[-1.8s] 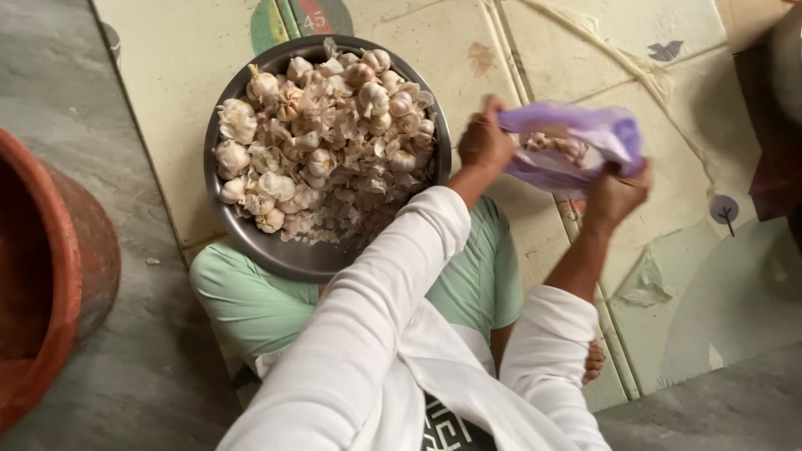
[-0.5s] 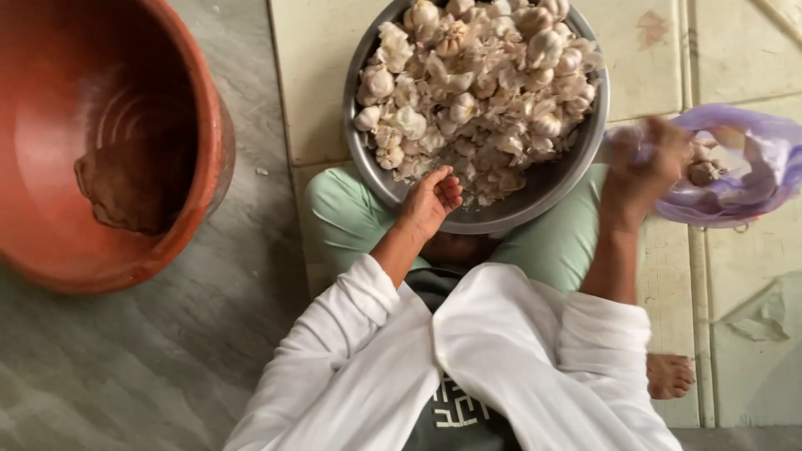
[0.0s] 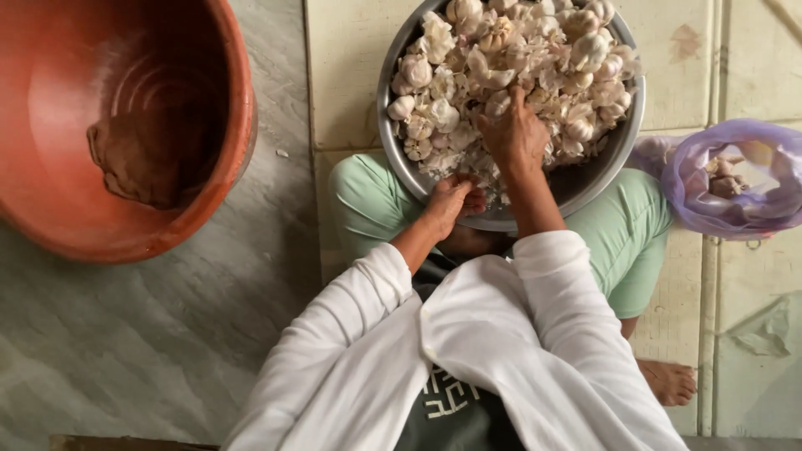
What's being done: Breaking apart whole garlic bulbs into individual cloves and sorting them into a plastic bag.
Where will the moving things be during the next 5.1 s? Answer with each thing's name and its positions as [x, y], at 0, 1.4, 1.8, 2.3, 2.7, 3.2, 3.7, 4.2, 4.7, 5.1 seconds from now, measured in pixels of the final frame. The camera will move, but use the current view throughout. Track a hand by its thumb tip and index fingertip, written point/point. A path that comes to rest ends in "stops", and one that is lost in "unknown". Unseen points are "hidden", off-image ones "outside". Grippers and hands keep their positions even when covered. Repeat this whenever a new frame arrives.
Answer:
left hand: [476, 179]/[477, 179] [494, 120]/[512, 107] [495, 142]/[512, 105] [519, 159]/[510, 96] [516, 153]/[516, 100] [525, 149]/[519, 104] [513, 154]/[525, 134] [507, 151]/[520, 130] [511, 159]/[517, 128] [513, 163]/[522, 136]
right hand: [478, 120]/[509, 96] [536, 125]/[538, 119] [532, 128]/[535, 122] [528, 138]/[540, 127] [529, 134]/[535, 134] [520, 139]/[538, 121] [532, 141]/[536, 133] [526, 140]/[528, 133] [550, 137]/[565, 115] [536, 139]/[538, 132]

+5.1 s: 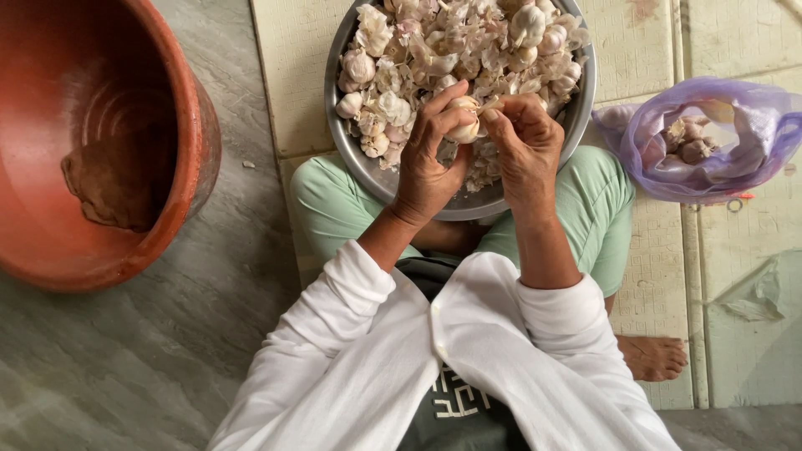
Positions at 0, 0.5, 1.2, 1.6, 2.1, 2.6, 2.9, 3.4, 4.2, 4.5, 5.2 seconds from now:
garlic bulb with stem: [464, 119] [460, 122] [451, 118] [457, 129] [412, 129] [435, 138] [429, 143] [443, 148] [417, 129] [432, 139] [444, 150]
left hand: [473, 143]/[472, 115] [472, 137]/[469, 127] [464, 150]/[446, 102] [472, 153]/[458, 122] [408, 106]/[414, 113] [419, 112]/[450, 113] [416, 126]/[438, 121] [434, 126]/[450, 135] [394, 107]/[419, 123] [423, 119]/[436, 124] [449, 131]/[446, 127]
right hand: [488, 116]/[489, 108] [490, 110]/[491, 109] [485, 120]/[486, 107] [495, 116]/[485, 111] [512, 133]/[504, 134] [431, 168]/[467, 121] [432, 156]/[440, 136] [445, 146]/[445, 146] [450, 152]/[446, 138] [435, 152]/[444, 133] [450, 149]/[449, 159]

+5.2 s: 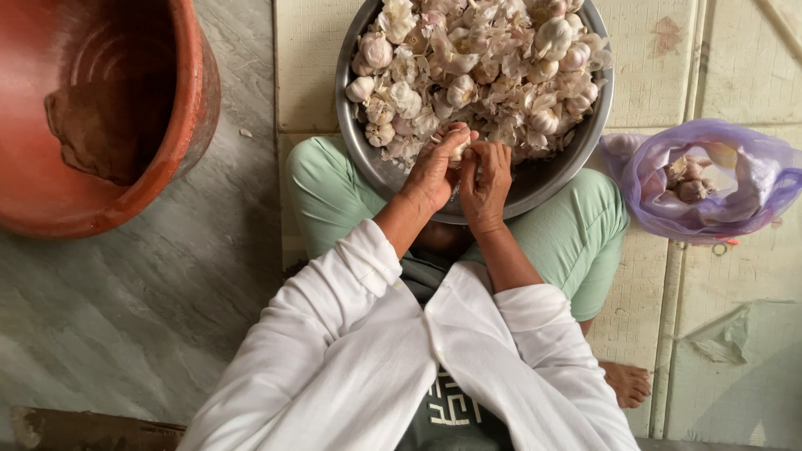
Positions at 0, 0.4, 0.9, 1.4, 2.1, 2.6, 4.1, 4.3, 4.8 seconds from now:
garlic bulb with stem: [459, 147] [443, 138] [450, 142] [459, 137] [565, 152] hidden hidden hidden hidden
left hand: [465, 128]/[462, 124] [425, 108]/[457, 126] [430, 109]/[451, 131] [459, 123]/[462, 121] [471, 185]/[466, 176] [470, 194]/[463, 187] [469, 186]/[471, 179] [469, 186]/[468, 184] [453, 170]/[459, 169]
right hand: [468, 147]/[466, 156] [493, 144]/[494, 165] [443, 162]/[468, 131] [475, 155]/[472, 123] [560, 153]/[565, 135] [677, 168]/[671, 173] [764, 174]/[757, 168] [652, 146]/[657, 134] [490, 164]/[490, 156]

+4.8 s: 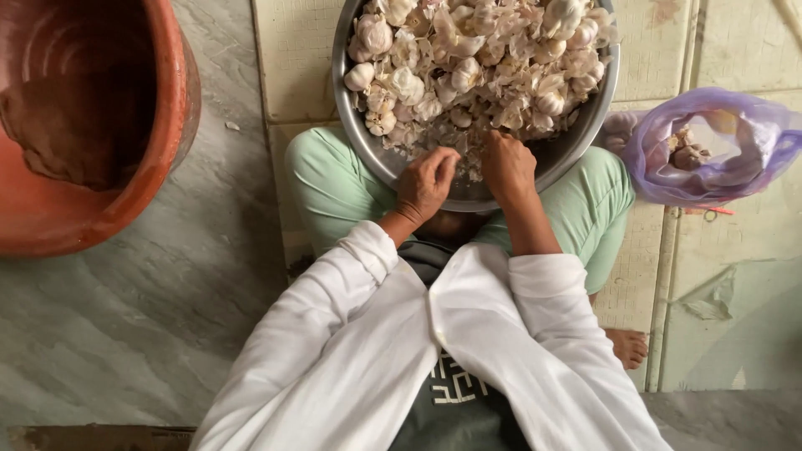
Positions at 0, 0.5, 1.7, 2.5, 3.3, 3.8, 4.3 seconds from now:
white garlic bulb: hidden hidden hidden [433, 145] [421, 128] [432, 134] [429, 142]
left hand: [454, 160]/[459, 159] [420, 140]/[434, 143] [388, 115]/[407, 123] [435, 132]/[441, 129] [412, 114]/[427, 110] [434, 125]/[438, 120] [433, 127]/[433, 131]
right hand: [488, 151]/[488, 142] [447, 167]/[443, 152] [402, 152]/[407, 141] [428, 164]/[433, 121] [462, 139]/[460, 130] [460, 130]/[465, 128] [452, 143]/[450, 135]

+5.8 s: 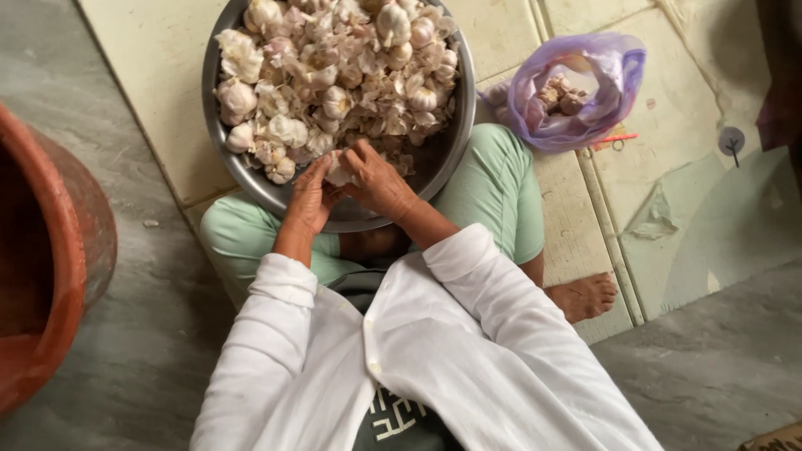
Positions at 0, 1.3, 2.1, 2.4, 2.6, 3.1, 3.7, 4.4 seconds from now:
left hand: [328, 154]/[335, 152] [340, 163]/[338, 149] [339, 169]/[332, 136] [332, 158]/[327, 147] [329, 160]/[322, 146] [311, 156]/[323, 139] [324, 148]/[325, 153] [340, 162]/[332, 140]
right hand: [342, 188]/[346, 164] [351, 164]/[346, 156] [354, 167]/[348, 155] [345, 172]/[344, 163] [341, 186]/[338, 177] [353, 152]/[365, 123] [348, 165]/[347, 159] [355, 157]/[354, 153]

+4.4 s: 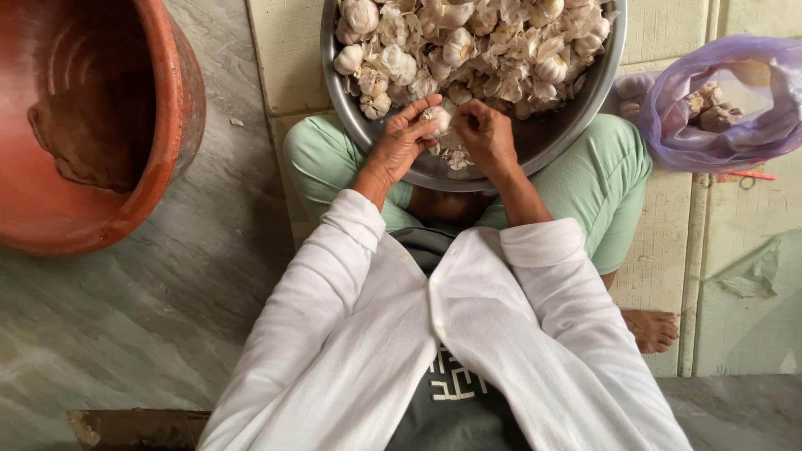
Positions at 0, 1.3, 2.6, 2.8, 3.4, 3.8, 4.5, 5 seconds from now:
white garlic bulb: [435, 121] [434, 117] [438, 113] [433, 115] [433, 119] [422, 109] [450, 104] [448, 106]
left hand: [440, 122]/[438, 96] [439, 126]/[432, 88] [429, 109]/[433, 98] [432, 104]/[428, 107] [437, 101]/[442, 104] [415, 92]/[428, 109] [456, 118]/[462, 66] [451, 70]/[470, 89]
right hand: [454, 121]/[453, 116] [455, 119]/[456, 117] [448, 134]/[442, 95] [441, 119]/[446, 110] [456, 114]/[450, 108] [467, 116]/[463, 112] [437, 121]/[453, 106] [446, 118]/[454, 109]

